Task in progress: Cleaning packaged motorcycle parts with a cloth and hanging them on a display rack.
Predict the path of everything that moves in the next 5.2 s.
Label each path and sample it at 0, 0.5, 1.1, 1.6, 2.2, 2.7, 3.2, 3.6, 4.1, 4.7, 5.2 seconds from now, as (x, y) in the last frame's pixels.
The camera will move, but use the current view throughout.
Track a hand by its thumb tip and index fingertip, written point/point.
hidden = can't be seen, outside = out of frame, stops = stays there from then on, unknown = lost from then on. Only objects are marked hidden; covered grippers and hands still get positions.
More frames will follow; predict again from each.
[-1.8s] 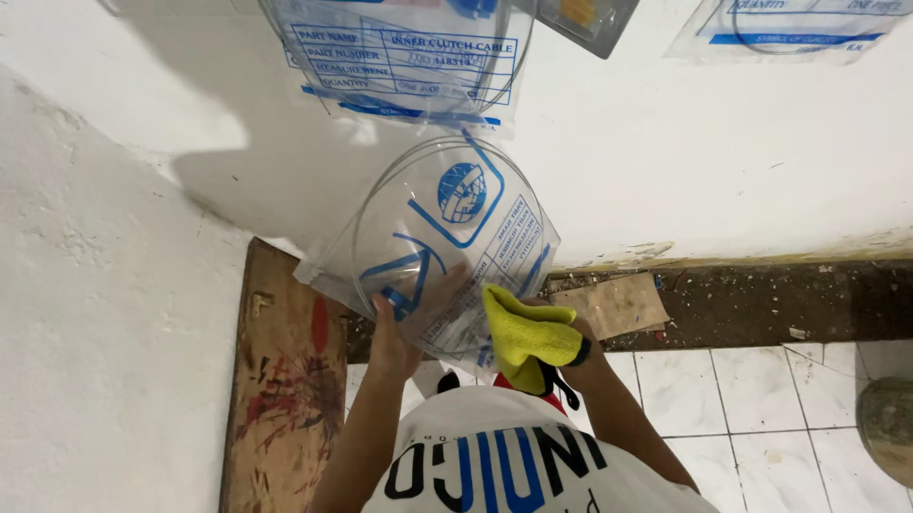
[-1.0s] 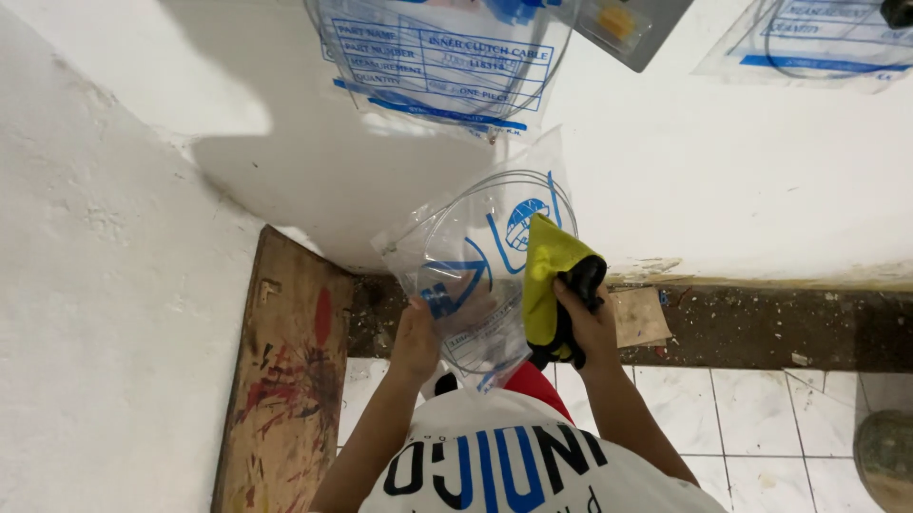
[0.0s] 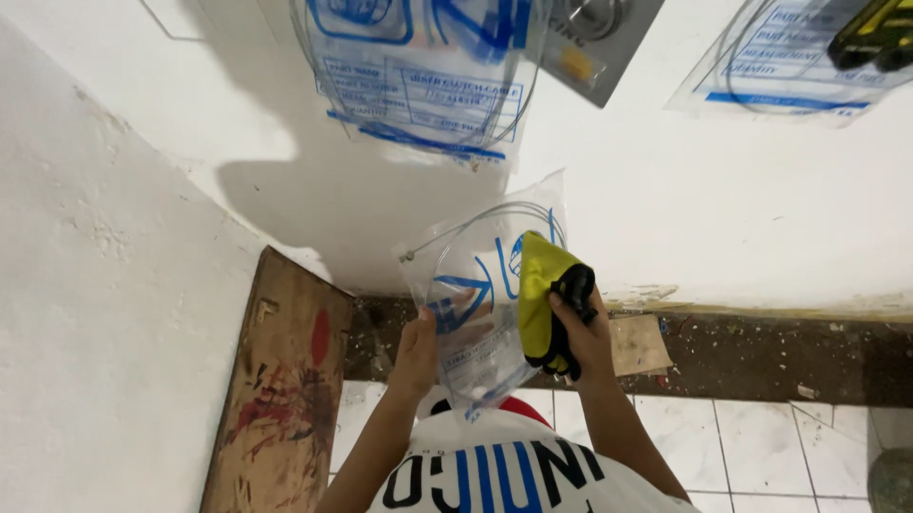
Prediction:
clear plastic bag with coiled clutch cable: (485, 292) (511, 260) (518, 244) (524, 260) (535, 255) (518, 273) (523, 276) (508, 294) (514, 288) (511, 298) (498, 297)
yellow cloth with black trim: (551, 302) (571, 249) (570, 253) (587, 249) (520, 295) (520, 283) (506, 310) (549, 262) (511, 290) (536, 263) (558, 252)
left hand: (425, 312)/(466, 303) (455, 272)/(503, 314) (463, 290)/(495, 275) (469, 314)/(495, 321) (468, 311)/(504, 328) (454, 320)/(496, 321) (463, 329)/(489, 344) (470, 323)/(486, 358) (474, 342)/(482, 363) (471, 339)/(481, 370) (446, 343)/(473, 346)
right hand: (543, 295)/(556, 277) (561, 280)/(591, 248) (545, 302)/(587, 251) (582, 284)/(609, 242) (540, 316)/(543, 287) (513, 327)/(531, 267) (516, 338)/(505, 315) (564, 294)/(553, 253) (529, 329)/(508, 312) (553, 321)/(526, 273) (569, 298)/(556, 261)

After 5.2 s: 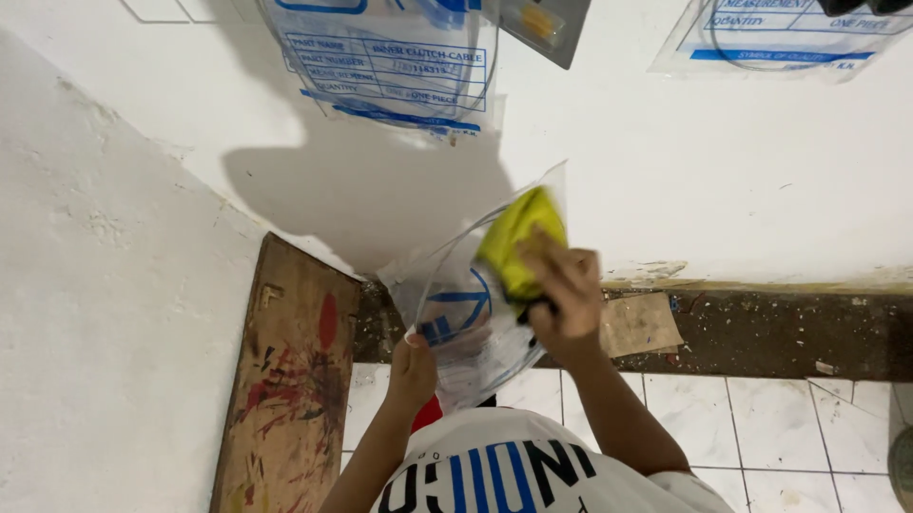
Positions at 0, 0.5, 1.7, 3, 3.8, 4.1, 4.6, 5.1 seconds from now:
clear plastic bag with coiled clutch cable: (471, 289) (463, 286) (448, 279) (433, 255) (411, 247) (407, 248) (403, 241) (387, 235)
yellow cloth with black trim: (522, 245) (485, 281) (525, 261) (519, 278) (522, 272) (535, 267) (543, 272) (524, 293)
left hand: (416, 335)/(445, 339) (402, 327)/(440, 363) (393, 345)/(406, 340) (369, 305)/(340, 288) (315, 310)/(368, 272) (315, 304)/(359, 279) (306, 312)/(344, 289) (281, 302)/(325, 270)
right hand: (534, 293)/(519, 255) (501, 320)/(480, 291) (531, 297)/(521, 266) (536, 318)/(519, 285) (536, 311)/(518, 280) (544, 308)/(527, 272) (550, 305)/(536, 275) (533, 325)/(520, 300)

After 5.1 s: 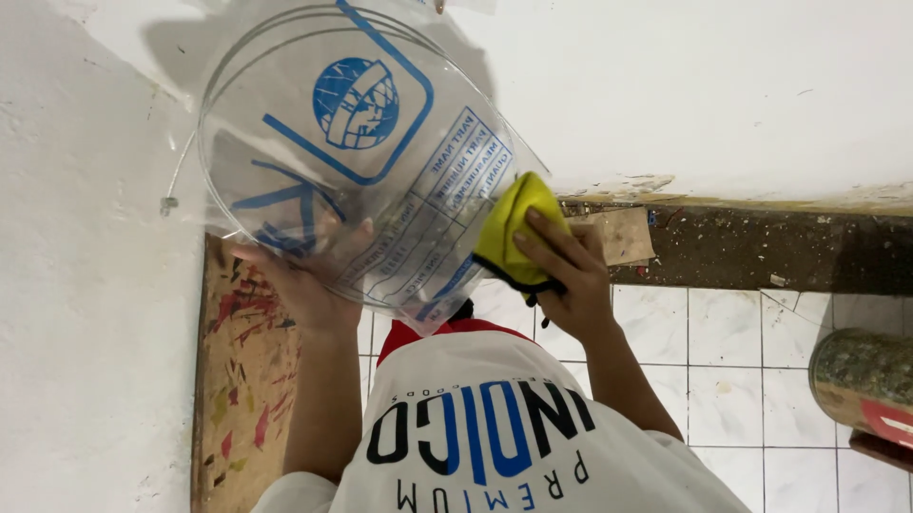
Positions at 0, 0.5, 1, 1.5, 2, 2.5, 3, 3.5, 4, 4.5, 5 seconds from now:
clear plastic bag with coiled clutch cable: (357, 157) (352, 154) (354, 159) (345, 154) (379, 160) (387, 157) (402, 171) (435, 184) (461, 196) (452, 196) (466, 194)
yellow cloth with black trim: (521, 232) (537, 223) (528, 227) (491, 265) (502, 253) (513, 213) (519, 207) (519, 210) (504, 224) (492, 219) (460, 247)
left hand: (225, 241)/(279, 198) (221, 240)/(272, 197) (222, 251)/(277, 206) (219, 243)/(274, 201) (253, 249)/(318, 206) (268, 251)/(331, 206) (291, 243)/(353, 194) (329, 239)/(424, 203) (363, 237)/(435, 211) (385, 254)/(450, 222) (416, 270)/(441, 256)
right hand: (528, 269)/(516, 242) (539, 257)/(529, 227) (530, 257)/(523, 231) (506, 303)/(487, 278) (503, 290)/(495, 261) (498, 248)/(509, 206) (508, 235)/(518, 199) (493, 236)/(516, 200) (475, 252)/(500, 213) (470, 241)/(492, 203) (441, 277)/(462, 234)

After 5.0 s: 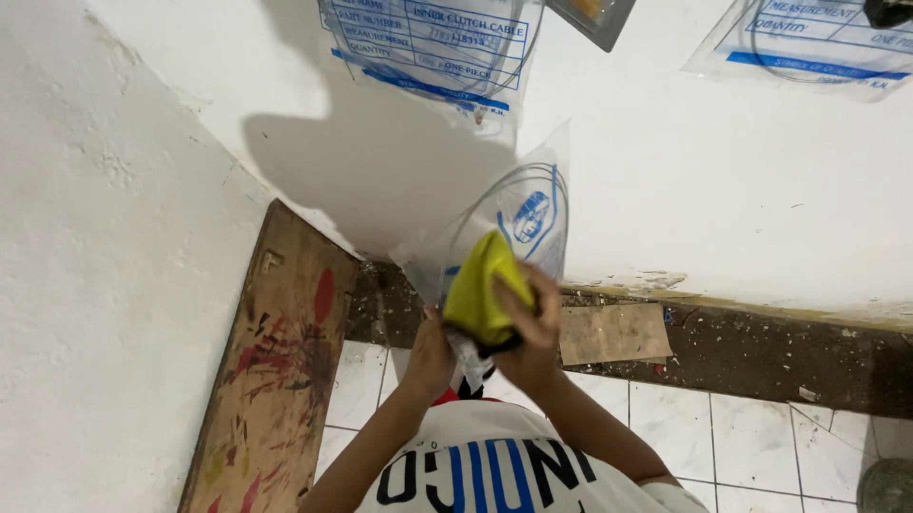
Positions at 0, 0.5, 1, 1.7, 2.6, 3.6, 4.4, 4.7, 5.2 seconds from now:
clear plastic bag with coiled clutch cable: (492, 254) (498, 258) (519, 251) (500, 262) (497, 235) (499, 238) (485, 236) (483, 250) (459, 248)
yellow cloth with black trim: (486, 292) (467, 317) (497, 276) (461, 317) (441, 318) (475, 267) (479, 302) (503, 278) (506, 285)
left hand: (441, 316)/(464, 308) (477, 322)/(474, 329) (466, 323)/(457, 361) (452, 350)/(454, 351) (348, 293)/(426, 244) (428, 298)/(460, 287) (401, 290)/(432, 271) (404, 287)/(448, 271) (378, 292)/(424, 267)
right hand: (466, 317)/(490, 280) (470, 323)/(477, 290) (490, 299)/(498, 267) (464, 329)/(466, 295) (444, 337)/(443, 299) (464, 286)/(473, 255) (471, 320)/(480, 283) (485, 296)/(501, 264) (491, 296)/(509, 268)

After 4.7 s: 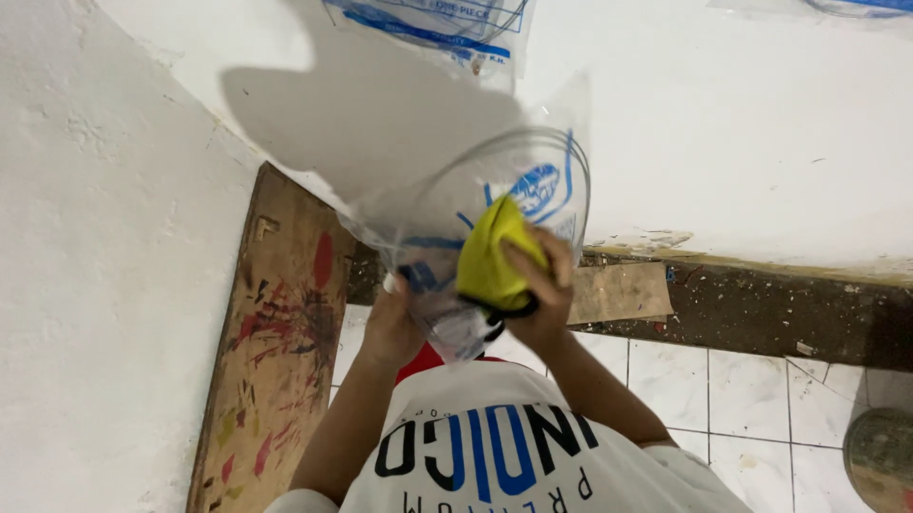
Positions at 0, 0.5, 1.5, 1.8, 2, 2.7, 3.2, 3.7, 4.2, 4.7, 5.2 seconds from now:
clear plastic bag with coiled clutch cable: (478, 228) (452, 227) (422, 237) (435, 259) (415, 241) (404, 168) (408, 156) (421, 187) (416, 159) (420, 196) (410, 174)
yellow cloth with black trim: (499, 258) (503, 265) (520, 248) (530, 237) (527, 245) (529, 248) (439, 340) (577, 219) (429, 321) (535, 228) (469, 292)
left hand: (395, 271)/(441, 251) (368, 277)/(415, 248) (341, 281)/(392, 251) (352, 290)/(395, 268) (333, 278)/(372, 246) (312, 235)/(326, 192) (296, 224)/(309, 181) (314, 237)/(343, 200) (321, 233)/(332, 190) (334, 258)/(367, 219) (322, 246)/(354, 206)
right hand: (481, 277)/(497, 243) (488, 277)/(505, 247) (503, 264)/(524, 236) (513, 246)/(533, 218) (520, 256)/(532, 229) (513, 263)/(532, 232) (437, 359)/(438, 326) (558, 222)/(579, 201) (428, 343)/(428, 307) (517, 239)/(535, 213) (459, 308)/(465, 277)

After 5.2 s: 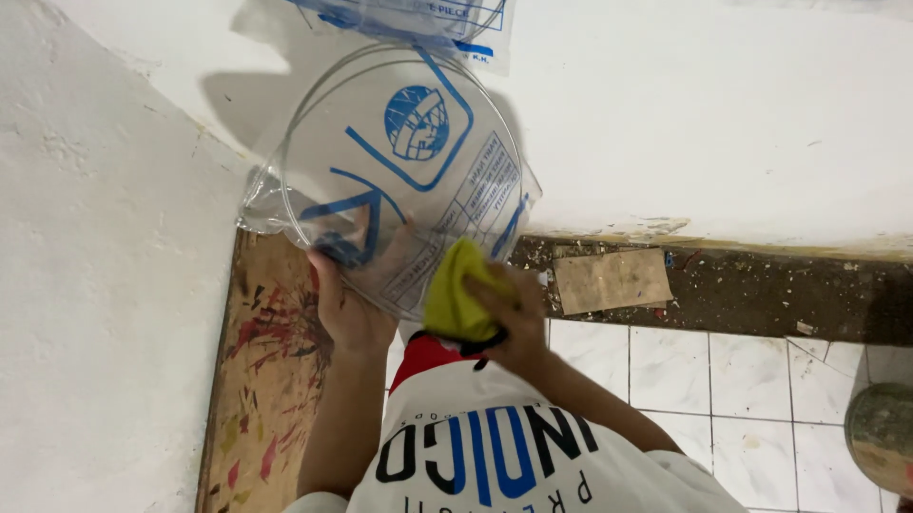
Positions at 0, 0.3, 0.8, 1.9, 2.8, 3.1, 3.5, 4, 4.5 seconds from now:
clear plastic bag with coiled clutch cable: (397, 178) (436, 177) (429, 212) (469, 212) (412, 206) (404, 185) (426, 196) (434, 194) (478, 204)
yellow cloth with black trim: (466, 295) (423, 303) (512, 235) (443, 279) (503, 257) (463, 304) (444, 331) (444, 322) (434, 303)
left hand: (312, 259)/(342, 216) (352, 263)/(392, 241) (336, 266)/(389, 232) (405, 276)/(433, 260) (328, 270)/(374, 229) (319, 259)/(380, 211) (357, 265)/(395, 230) (364, 255)/(394, 218) (382, 252)/(448, 251)
right hand: (458, 311)/(461, 279) (424, 330)/(422, 290) (492, 252)/(514, 221) (441, 294)/(443, 260) (489, 269)/(506, 238) (453, 322)/(459, 292) (443, 345)/(442, 317) (441, 345)/(443, 310) (428, 315)/(432, 286)

